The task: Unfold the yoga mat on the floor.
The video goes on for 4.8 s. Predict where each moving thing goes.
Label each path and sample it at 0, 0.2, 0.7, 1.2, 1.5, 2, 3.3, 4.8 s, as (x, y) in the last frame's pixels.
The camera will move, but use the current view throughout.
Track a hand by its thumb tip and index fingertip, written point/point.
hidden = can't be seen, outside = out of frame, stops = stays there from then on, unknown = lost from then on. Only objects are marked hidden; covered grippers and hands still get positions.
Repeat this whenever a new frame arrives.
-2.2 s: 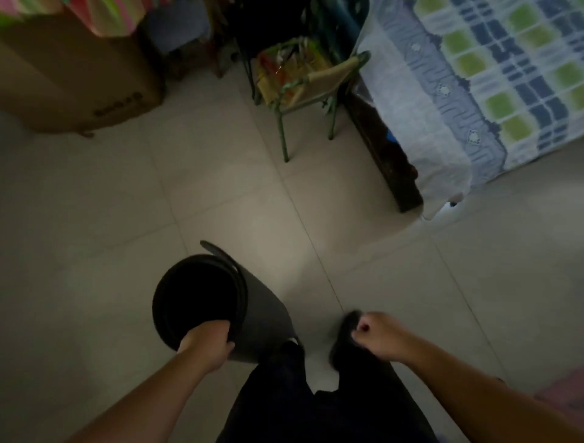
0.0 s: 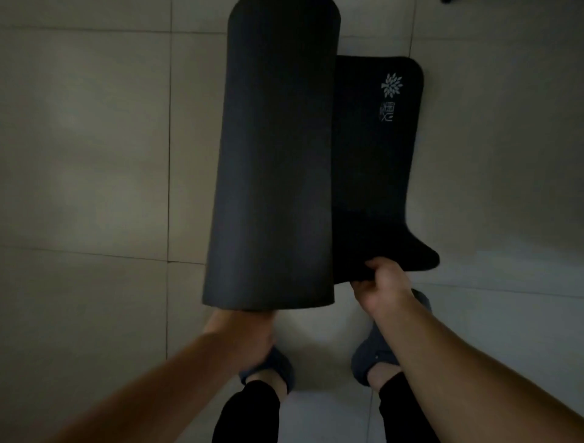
black yoga mat: (306, 169) (319, 161) (321, 177) (311, 182) (299, 173) (292, 176) (220, 176) (79, 173)
left hand: (271, 332)/(266, 320) (305, 298)/(300, 269) (306, 247)/(251, 208) (260, 241)/(256, 189) (242, 240)/(243, 181) (229, 242)/(222, 185) (149, 246)/(155, 215) (24, 222)/outside
right hand: (360, 265)/(364, 252) (367, 270)/(371, 258) (374, 286)/(373, 276) (373, 285)/(370, 284) (338, 295)/(351, 285) (232, 255)/(266, 240) (247, 277)/(259, 229) (110, 254)/(112, 214)

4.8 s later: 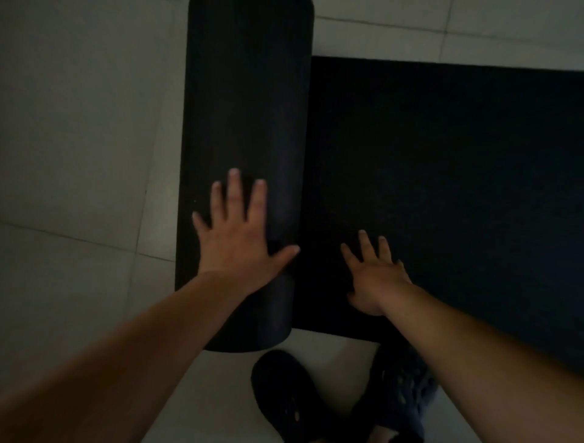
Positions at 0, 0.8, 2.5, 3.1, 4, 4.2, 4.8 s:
black yoga mat: (374, 192) (347, 188) (241, 178) (352, 185) stops
left hand: (297, 250)/(264, 182) (171, 243)/(135, 218) outside (43, 225)/(23, 188) (106, 282)/(103, 285) (109, 359)/(82, 378) unknown
right hand: (353, 300)/(344, 243) (344, 306)/(346, 249) (227, 284)/(262, 250) (164, 269)/(204, 230) (226, 378)/(247, 359) outside unknown

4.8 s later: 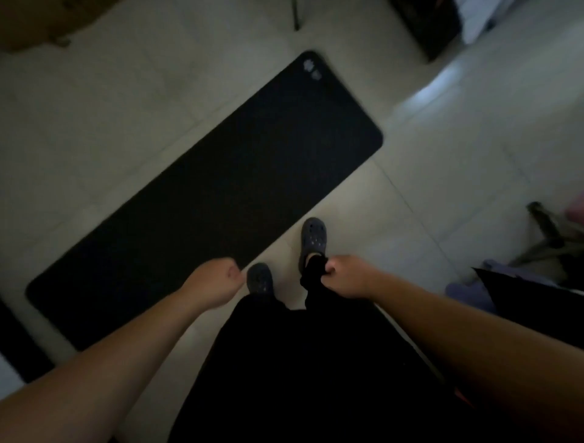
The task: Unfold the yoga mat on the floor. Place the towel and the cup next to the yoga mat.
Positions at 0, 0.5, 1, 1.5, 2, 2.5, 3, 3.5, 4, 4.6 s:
left hand: (245, 275)/(242, 284) (274, 239)/(271, 250) (550, 158)/(531, 160) (508, 46)/(498, 48) outside outside outside outside outside outside
right hand: (319, 279)/(331, 286) (456, 325)/(453, 330) (545, 315)/(553, 326) outside outside outside outside outside outside outside

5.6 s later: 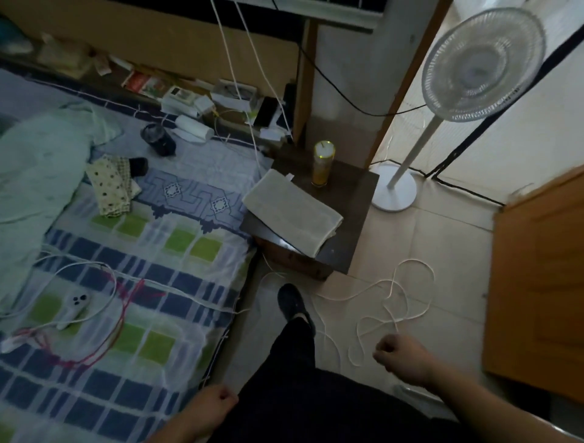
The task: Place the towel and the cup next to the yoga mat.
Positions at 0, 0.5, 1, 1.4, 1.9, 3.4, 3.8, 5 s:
light grey towel: (292, 213) (292, 213) (291, 212) (291, 206) (271, 220) outside outside hidden
clear cup with gold-rimmed lid: (322, 164) (322, 164) (325, 170) (321, 164) (335, 175) outside outside outside
left hand: (235, 400)/(227, 410) (257, 207)/(254, 216) (283, 211)/(273, 231) (283, 205)/(282, 212) (264, 219)/(261, 220) outside outside unknown
right hand: (375, 357)/(382, 366) (367, 235)/(371, 240) (310, 177)/(326, 165) (307, 169)/(322, 158) (324, 178)/(336, 166) outside outside outside

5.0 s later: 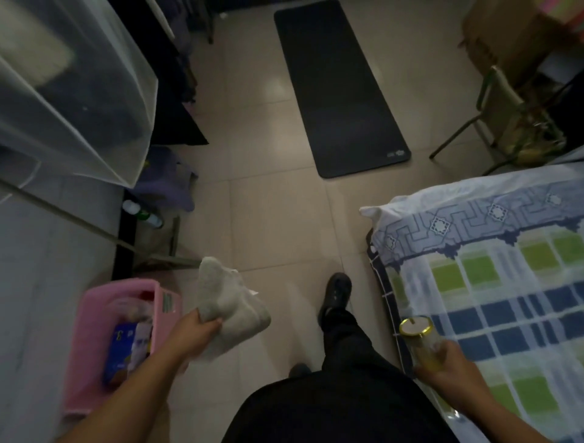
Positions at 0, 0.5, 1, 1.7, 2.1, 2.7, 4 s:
light grey towel: (228, 309) (203, 211) (186, 141) (216, 76) (255, 119) (275, 123) (275, 134)
clear cup with gold-rimmed lid: (427, 356) (400, 181) (346, 111) (317, 83) (305, 118) (300, 119) (301, 130)
right hand: (411, 373)/(432, 358) (386, 193)/(401, 181) (333, 117)/(345, 115) (305, 84)/(320, 87) (297, 121)/(307, 118) (292, 122)/(300, 119) (293, 132)/(296, 134)

